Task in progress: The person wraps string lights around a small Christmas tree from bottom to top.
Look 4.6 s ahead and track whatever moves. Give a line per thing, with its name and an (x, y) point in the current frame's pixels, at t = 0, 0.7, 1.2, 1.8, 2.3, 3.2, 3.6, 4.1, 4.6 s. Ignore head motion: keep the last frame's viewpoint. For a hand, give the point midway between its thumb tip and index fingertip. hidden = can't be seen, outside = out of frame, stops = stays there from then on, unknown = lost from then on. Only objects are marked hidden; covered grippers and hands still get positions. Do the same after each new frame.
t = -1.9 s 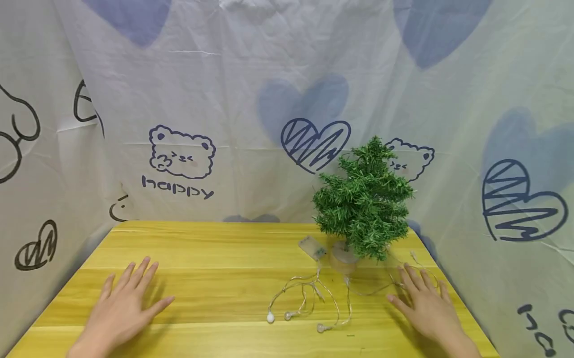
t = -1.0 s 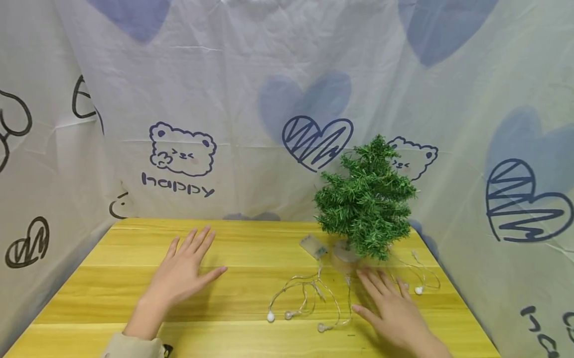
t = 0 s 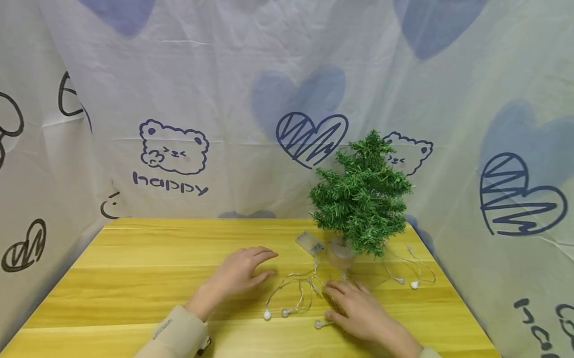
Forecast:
string lights with battery box: (314, 284) (313, 282) (313, 282) (313, 287) (314, 286) (324, 261) (340, 251) (349, 249) (352, 239)
left hand: (274, 259) (285, 279) (285, 281) (284, 280) (284, 270) (279, 241) (277, 230) (279, 215) (286, 200)
right hand: (319, 293) (322, 291) (326, 291) (328, 290) (328, 290) (342, 270) (369, 261) (412, 250) (445, 249)

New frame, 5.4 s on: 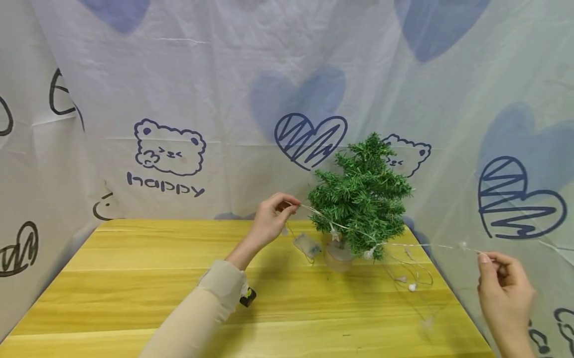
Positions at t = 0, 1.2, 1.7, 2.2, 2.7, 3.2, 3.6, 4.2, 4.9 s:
string lights with battery box: (368, 239) (374, 254) (378, 251) (385, 248) (388, 243) (389, 236) (390, 232) (391, 213) (391, 197)
left hand: (296, 204) (299, 215) (306, 205) (310, 207) (310, 210) (309, 213) (305, 205) (316, 155) (351, 131)
right hand: (469, 251) (482, 264) (479, 248) (471, 215) (440, 189) (417, 184) (403, 176) (392, 161) (394, 145)

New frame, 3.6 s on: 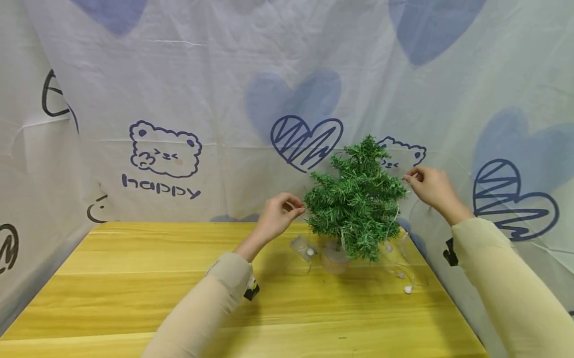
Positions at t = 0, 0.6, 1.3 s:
string lights with battery box: (386, 234) (386, 214) (386, 198)
left hand: (301, 207) (312, 157) (347, 133)
right hand: (398, 178) (387, 163) (389, 147)

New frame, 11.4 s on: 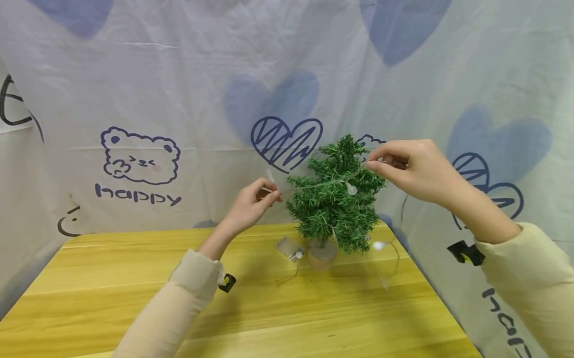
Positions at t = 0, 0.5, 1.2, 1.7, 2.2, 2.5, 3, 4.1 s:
string lights with battery box: (341, 183) (341, 205) (350, 205) (351, 208) (363, 206) (364, 203) (367, 204) (348, 214)
left hand: (278, 192) (288, 208) (302, 187) (371, 172) (384, 189) (381, 180) (387, 177) (383, 155)
right hand: (362, 167) (384, 191) (404, 189) (400, 188) (395, 182) (397, 186) (415, 201) (418, 166)

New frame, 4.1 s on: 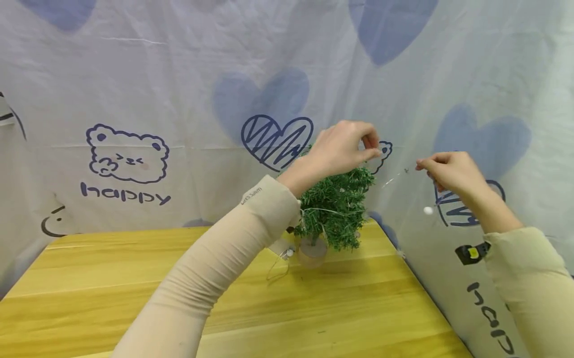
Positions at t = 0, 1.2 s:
string lights with battery box: (339, 212) (331, 202)
left hand: (372, 153) (339, 127)
right hand: (407, 164) (342, 122)

